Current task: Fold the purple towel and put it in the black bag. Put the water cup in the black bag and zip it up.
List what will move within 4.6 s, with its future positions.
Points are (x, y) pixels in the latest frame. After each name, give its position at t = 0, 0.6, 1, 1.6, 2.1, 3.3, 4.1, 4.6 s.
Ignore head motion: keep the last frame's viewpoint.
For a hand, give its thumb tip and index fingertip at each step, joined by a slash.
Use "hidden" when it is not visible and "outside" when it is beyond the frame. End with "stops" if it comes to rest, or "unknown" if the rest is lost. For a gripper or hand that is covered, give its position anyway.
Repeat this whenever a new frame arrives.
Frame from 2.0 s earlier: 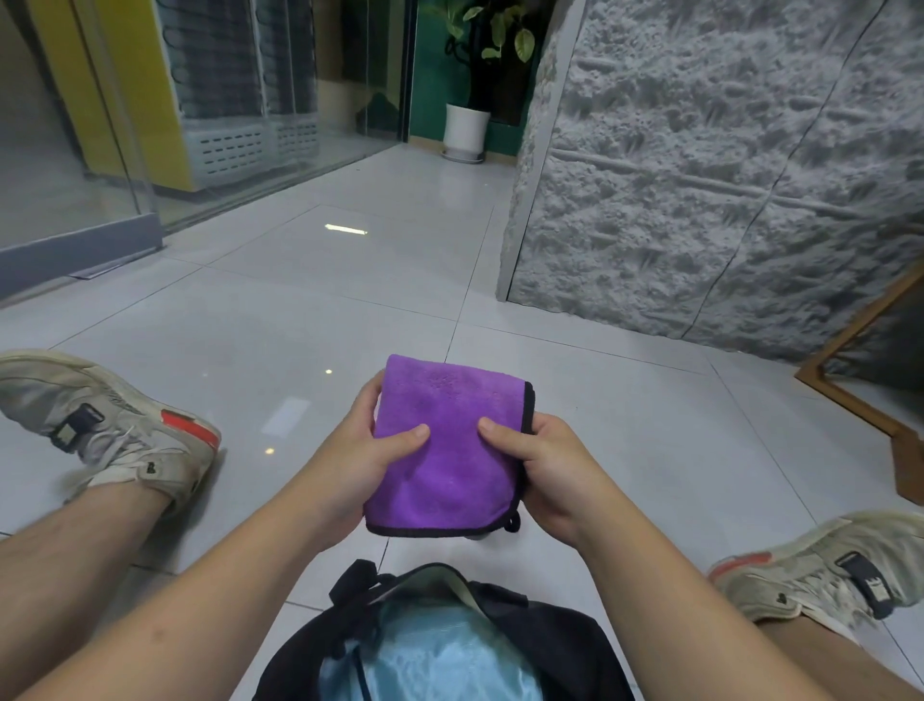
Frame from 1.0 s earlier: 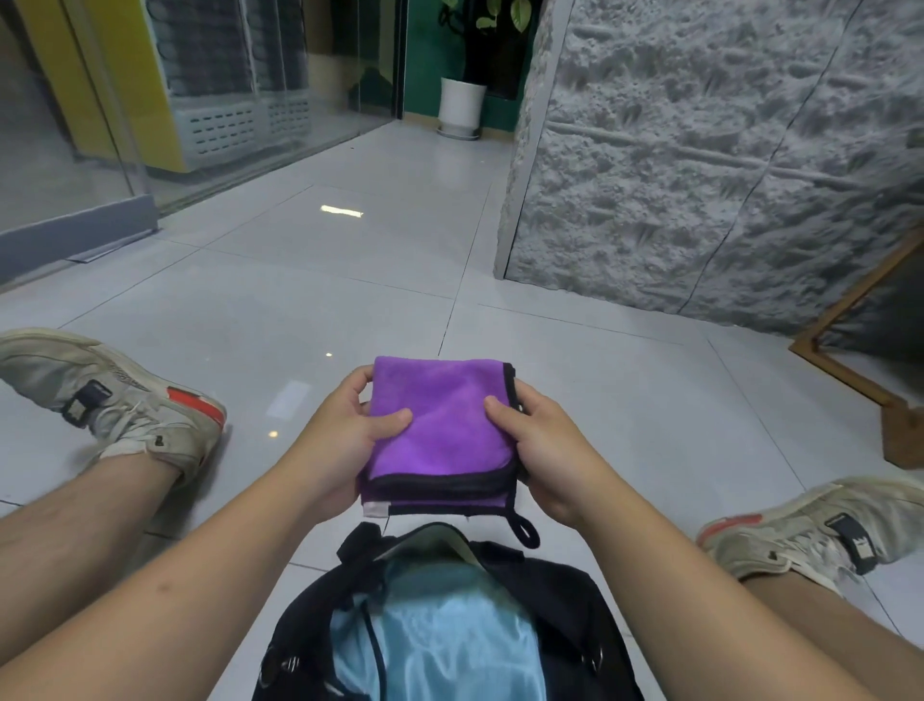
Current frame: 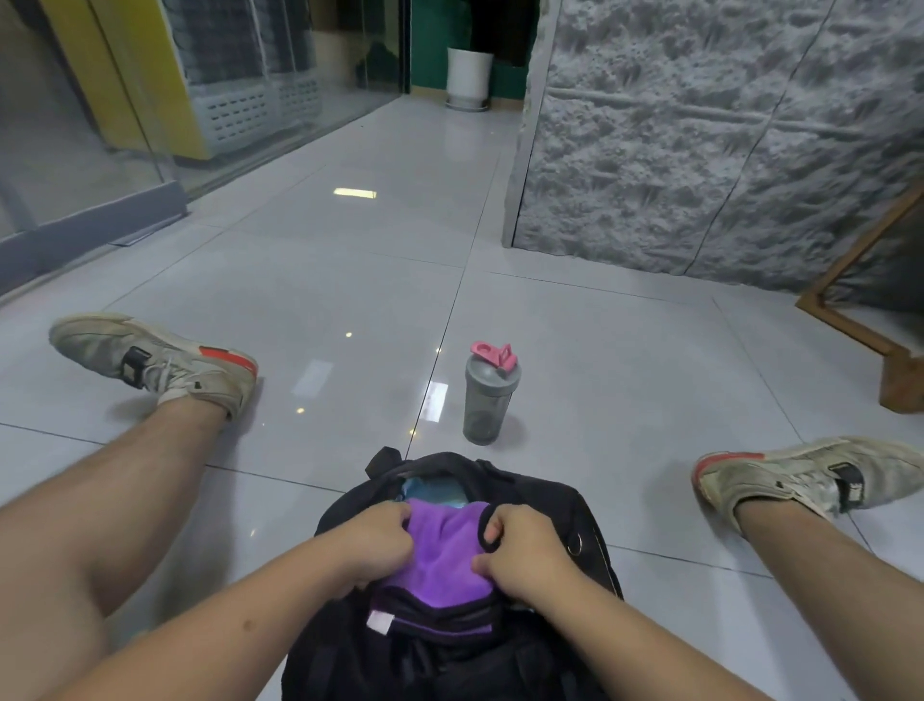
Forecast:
purple towel: (442, 559) (450, 530) (447, 517) (448, 506) (448, 508) (465, 526) (468, 518) (438, 508)
gray water cup with pink cap: (489, 395) (489, 395) (489, 395) (489, 395) (489, 395) (448, 391) (435, 388) (383, 374)
left hand: (393, 554)/(419, 527) (435, 532)/(421, 500) (434, 544)/(410, 483) (397, 502)/(398, 468) (456, 548)/(447, 480) (490, 474)/(477, 426) (477, 491)/(476, 440) (432, 536)/(426, 511)
right hand: (480, 564)/(491, 546) (479, 524)/(489, 503) (476, 518)/(509, 513) (488, 499)/(492, 465) (454, 532)/(466, 476) (451, 402)/(472, 366) (439, 405)/(455, 370) (397, 391)/(421, 343)

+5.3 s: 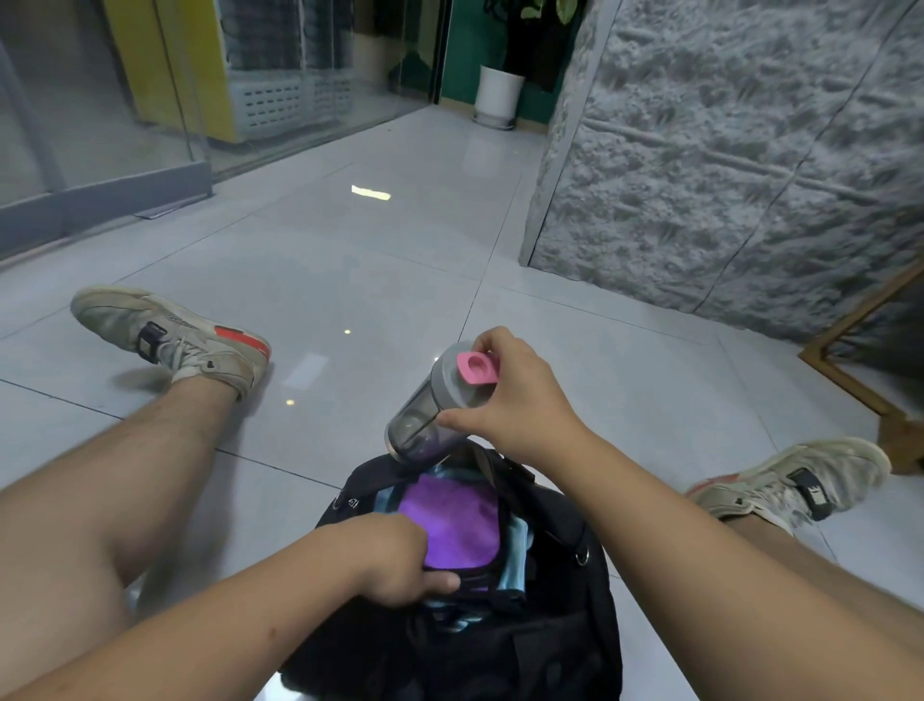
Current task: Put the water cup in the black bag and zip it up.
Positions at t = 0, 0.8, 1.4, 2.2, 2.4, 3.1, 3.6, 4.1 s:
gray water cup with pink cap: (440, 405) (328, 427) (347, 454) (341, 473) (348, 474) (330, 492) (337, 483) (348, 462)
black duffel bag: (469, 600) (412, 583) (422, 599) (424, 607) (426, 606) (433, 594) (429, 582) (437, 579)
left hand: (455, 580)/(389, 577) (327, 523)/(310, 522) (328, 546)/(332, 543) (317, 558)/(311, 558) (290, 547)/(296, 550) (310, 497)/(302, 513) (320, 471)/(315, 485) (363, 485)/(353, 424)
right hand: (436, 418)/(473, 362) (331, 425)/(370, 376) (357, 438)/(378, 393) (348, 460)/(374, 411) (355, 465)/(373, 415) (309, 522)/(324, 450) (313, 510)/(334, 439) (407, 487)/(409, 499)

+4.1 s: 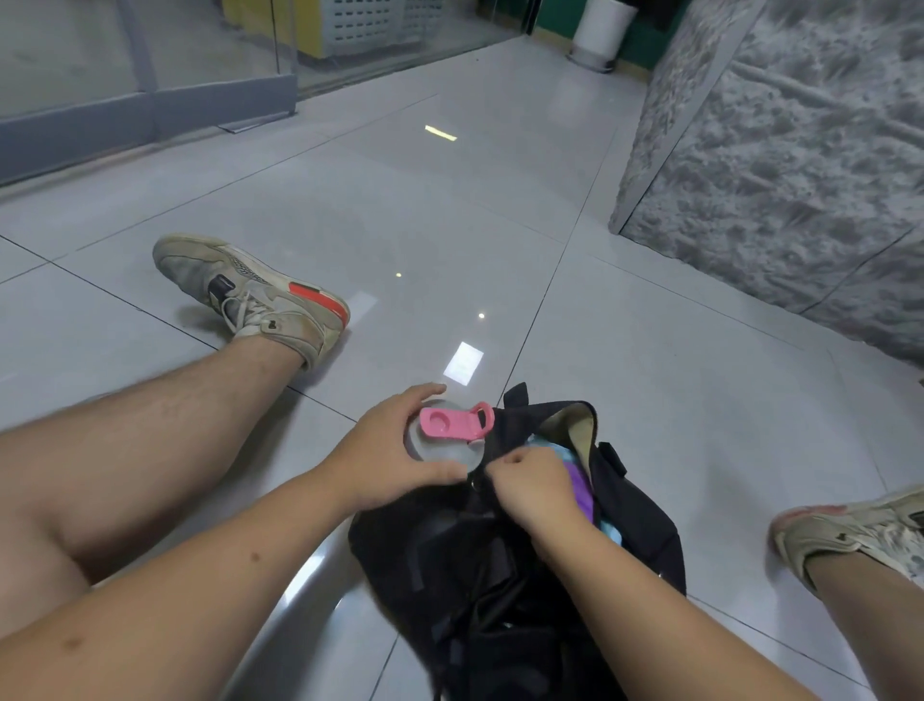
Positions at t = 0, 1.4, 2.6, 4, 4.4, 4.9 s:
gray water cup with pink cap: (445, 439) (408, 457) stops
black duffel bag: (513, 571) (524, 573) (513, 568) (538, 596) (543, 613) (549, 606)
left hand: (465, 472)/(450, 396) (488, 420)/(490, 432) (447, 455)/(483, 454) (467, 448)/(472, 447) (536, 487)/(522, 492) (525, 481)/(515, 488)
right hand: (498, 473)/(500, 487) (485, 464)/(497, 478) (496, 466)/(517, 484) (570, 501)/(574, 524) (580, 516)/(581, 536) (623, 532)/(621, 549)

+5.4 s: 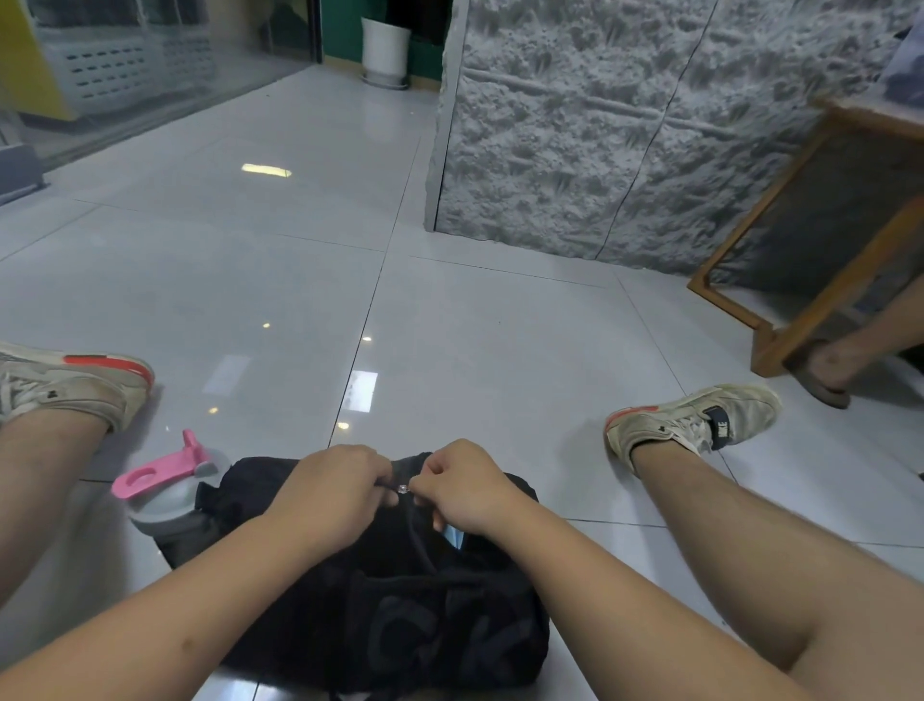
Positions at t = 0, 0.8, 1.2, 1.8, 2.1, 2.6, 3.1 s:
black duffel bag: (375, 581) (370, 570) (367, 567) (366, 560) (367, 558) (369, 535) (378, 520)
left hand: (394, 482)/(384, 488) (366, 472)/(360, 482) (363, 467)/(358, 475) (371, 470)/(360, 477) (371, 470)/(358, 480) (372, 474)/(354, 483) (377, 478)/(375, 474)
right hand: (425, 486)/(426, 506) (518, 494)/(521, 507) (537, 486)/(541, 499) (552, 495)/(553, 505) (549, 499)/(553, 502) (544, 498)/(547, 492) (536, 471)/(551, 478)

